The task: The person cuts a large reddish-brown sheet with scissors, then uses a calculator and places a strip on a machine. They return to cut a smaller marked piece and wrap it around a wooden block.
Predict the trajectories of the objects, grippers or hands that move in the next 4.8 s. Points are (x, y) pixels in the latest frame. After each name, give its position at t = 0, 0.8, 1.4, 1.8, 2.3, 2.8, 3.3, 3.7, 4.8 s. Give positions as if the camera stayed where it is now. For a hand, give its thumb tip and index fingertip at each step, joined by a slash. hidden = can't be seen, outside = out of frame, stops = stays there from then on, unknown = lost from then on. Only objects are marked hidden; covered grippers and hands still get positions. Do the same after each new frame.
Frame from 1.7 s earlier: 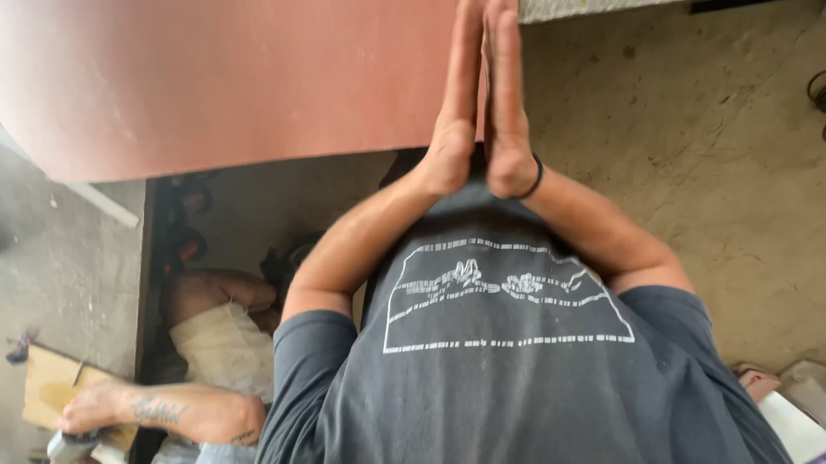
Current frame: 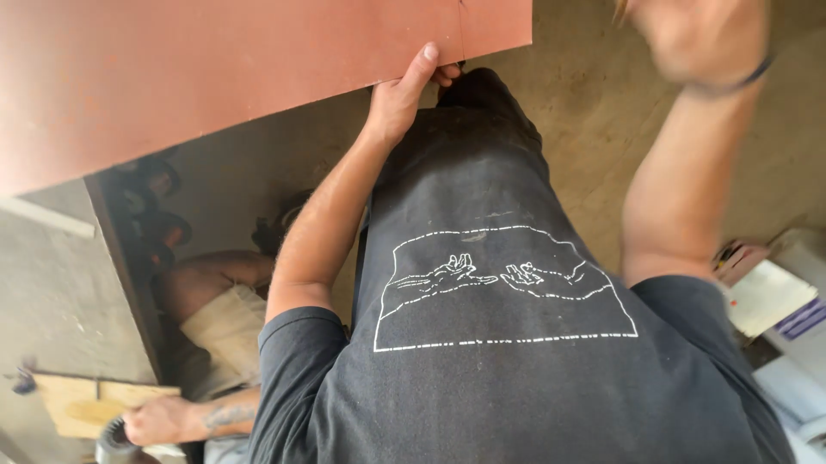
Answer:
large reddish-brown sheet: (232, 64) (210, 117) (211, 124) (212, 123) (216, 116) (222, 114) (219, 122) (217, 126) (219, 132)
brass-handled scissors: (622, 10) (441, 134) (437, 138) (437, 137) (438, 134) (437, 134) (437, 137) (439, 139) (439, 149)
left hand: (433, 48)/(452, 65) (415, 106)/(426, 119) (415, 110)/(426, 125) (415, 111)/(426, 122) (415, 109)/(426, 120) (414, 107)/(424, 119) (414, 105)/(426, 126) (412, 105)/(431, 111) (411, 112)/(426, 125)
right hand: (608, 15)/(581, 42) (436, 184)/(439, 171) (431, 187)/(436, 173) (431, 187)/(437, 172) (430, 184)/(439, 171) (429, 184)/(438, 174) (428, 184)/(440, 176) stops

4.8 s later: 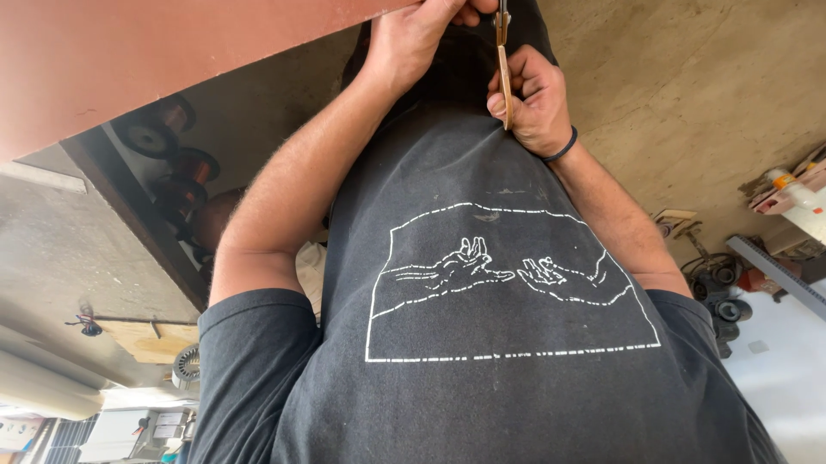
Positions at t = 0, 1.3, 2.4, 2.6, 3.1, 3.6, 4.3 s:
large reddish-brown sheet: (194, 41) (199, 49) (208, 48) (203, 51) (207, 45) (210, 45) (217, 61)
brass-handled scissors: (502, 39) (498, 43) (498, 47) (497, 48) (494, 50) (499, 64) (500, 50)
left hand: outside/(487, 1) outside/(481, 26) (468, 28)/(474, 65) (467, 29)/(475, 63) (465, 31)/(474, 70) (468, 49)/(458, 105) (460, 81)/(460, 129)
right hand: (485, 97)/(500, 87) (480, 92)/(497, 87) (480, 84)/(495, 76) (479, 83)/(496, 76) (474, 84)/(497, 90) (473, 78)/(490, 80) (487, 71)/(489, 75)

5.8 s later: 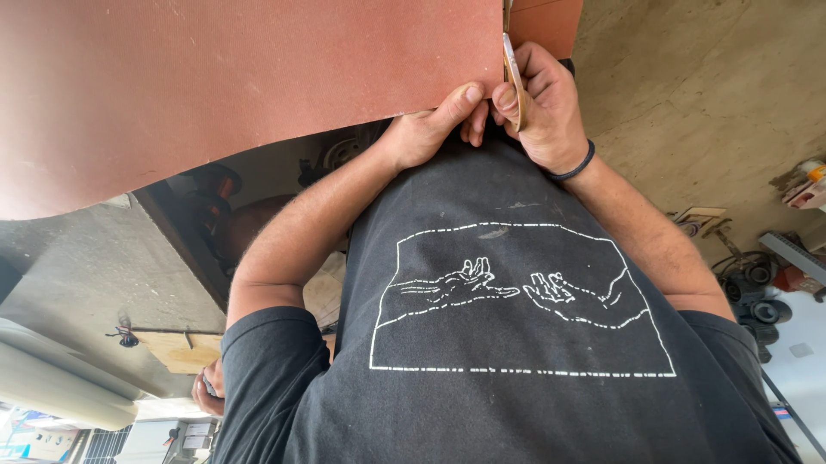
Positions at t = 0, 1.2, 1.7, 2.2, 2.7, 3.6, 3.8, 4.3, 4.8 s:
large reddish-brown sheet: (239, 77) (233, 67) (229, 56) (236, 69) (228, 61) (208, 54) (197, 44) (184, 35) (184, 53)
brass-handled scissors: (510, 54) (513, 28) (508, 28) (509, 16) (503, 19) outside outside outside outside
left hand: (475, 86)/(482, 129) (477, 95)/(478, 139) (472, 97)/(476, 145) (474, 92)/(472, 142) (469, 94)/(472, 140) (475, 104)/(474, 155) (472, 103)/(473, 154) (473, 101)/(477, 146) (474, 103)/(474, 153)
right hand: (496, 90)/(504, 86) (501, 50)/(515, 61) (496, 57)/(504, 67) (489, 56)/(515, 67) (493, 51)/(507, 65) (502, 21)/(492, 32) (500, 24)/(501, 33) (494, 24)/(512, 40) outside/(505, 9)

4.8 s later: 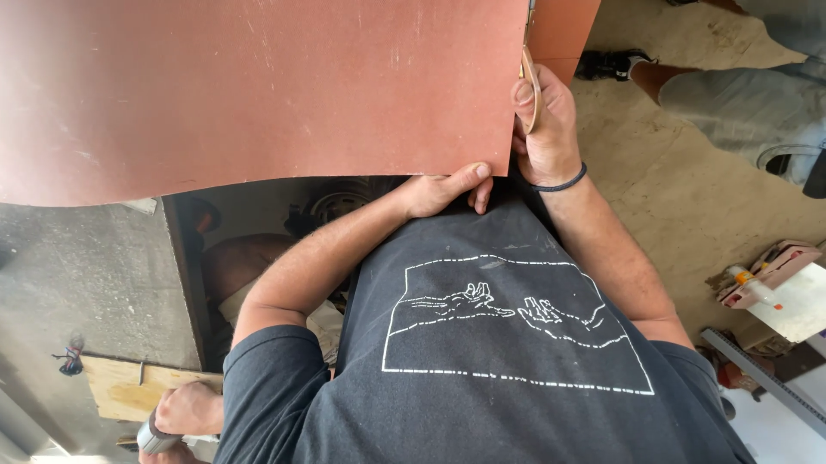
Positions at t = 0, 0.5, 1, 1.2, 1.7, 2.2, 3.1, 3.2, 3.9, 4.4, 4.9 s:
large reddish-brown sheet: (258, 90) (258, 79) (253, 71) (260, 64) (338, 93) (438, 92) (455, 86) (454, 86) (465, 99) stops
brass-handled scissors: (527, 59) (526, 58) (522, 61) (558, 116) outside outside stops
left hand: (487, 166)/(479, 208) (484, 167)/(479, 206) (481, 165)/(474, 203) (464, 168)/(463, 200) (482, 166)/(469, 181) (475, 143)/(482, 130) (476, 139)/(485, 137) (476, 139)/(485, 136) (477, 139)/(482, 134) (478, 138)/(487, 154) (477, 139)/(483, 142)
right hand: (520, 88)/(518, 103) (512, 93)/(522, 104) (527, 100)/(500, 77) (589, 169)/(571, 166) (742, 8)/outside outside outside stops

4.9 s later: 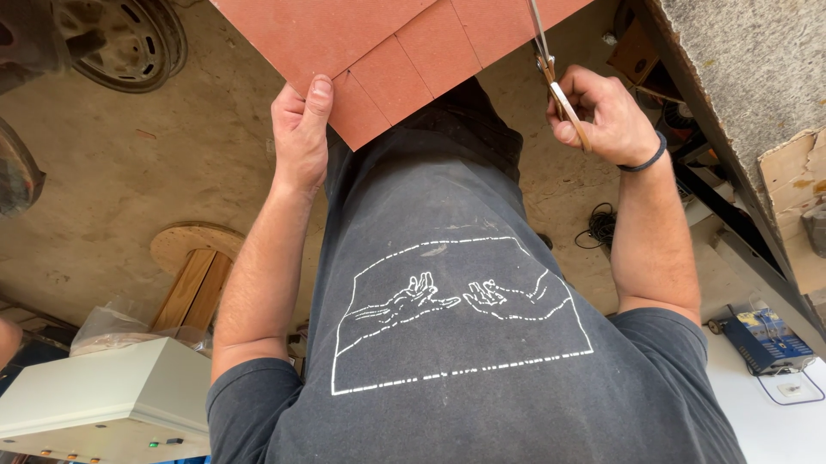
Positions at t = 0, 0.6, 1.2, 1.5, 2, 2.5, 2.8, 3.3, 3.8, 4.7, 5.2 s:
large reddish-brown sheet: (342, 36) (338, 35) (337, 38) (338, 39) (333, 40) (318, 69) (307, 82) (308, 83) (306, 83) (303, 93) (306, 94)
marked reddish-brown strip: hidden hidden hidden hidden hidden (419, 73) (408, 87) (409, 86) (407, 86) stops
left hand: (324, 80)/(326, 91) (323, 80)/(307, 113) (322, 80)/(323, 100) (323, 80)/(310, 111) (284, 108)/(338, 82) (486, 75)/(497, 88) (480, 58)/(510, 67) (481, 58)/(509, 77) (481, 61)/(508, 78) (480, 56)/(510, 69) (483, 59)/(516, 69)

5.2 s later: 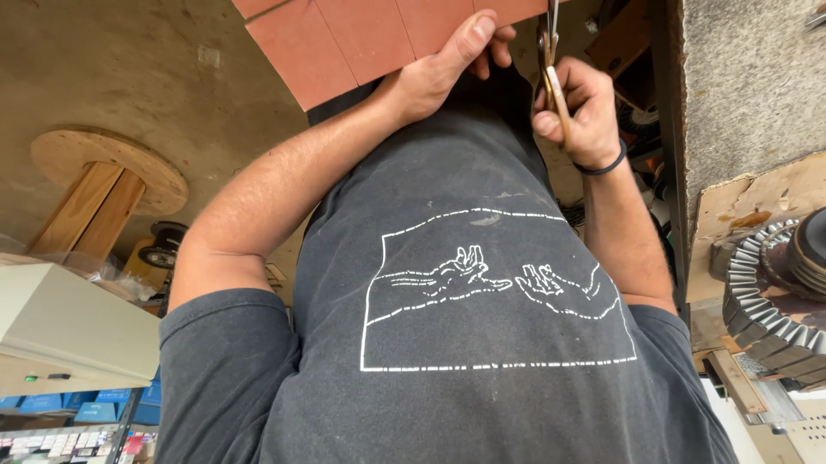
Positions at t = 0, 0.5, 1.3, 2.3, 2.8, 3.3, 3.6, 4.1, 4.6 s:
large reddish-brown sheet: (256, 5) hidden hidden hidden hidden hidden hidden outside outside
brass-handled scissors: (549, 52) (551, 48) (547, 47) (552, 46) (552, 43) (544, 39) (536, 37) (585, 106) (769, 128)
marked reddish-brown strip: (385, 35) (388, 38) (384, 31) (385, 38) (383, 45) (370, 40) (374, 30) (377, 83) (770, 34)
left hand: (484, 21)/(514, 40) (486, 16)/(517, 39) (484, 13)/(514, 33) (482, 18)/(507, 52) (479, 27)/(503, 56) (470, 17)/(491, 54) (457, 24)/(472, 60) (454, 143)/(442, 149) (654, 109)/(637, 97)
right hand: (536, 120)/(545, 101) (540, 106)/(548, 90) (535, 99)/(538, 86) (532, 86)/(557, 78) (530, 71)/(514, 59) (526, 57)/(531, 52) (529, 66)/(521, 53) (564, 177)/(568, 151) (729, 123)/(727, 154)

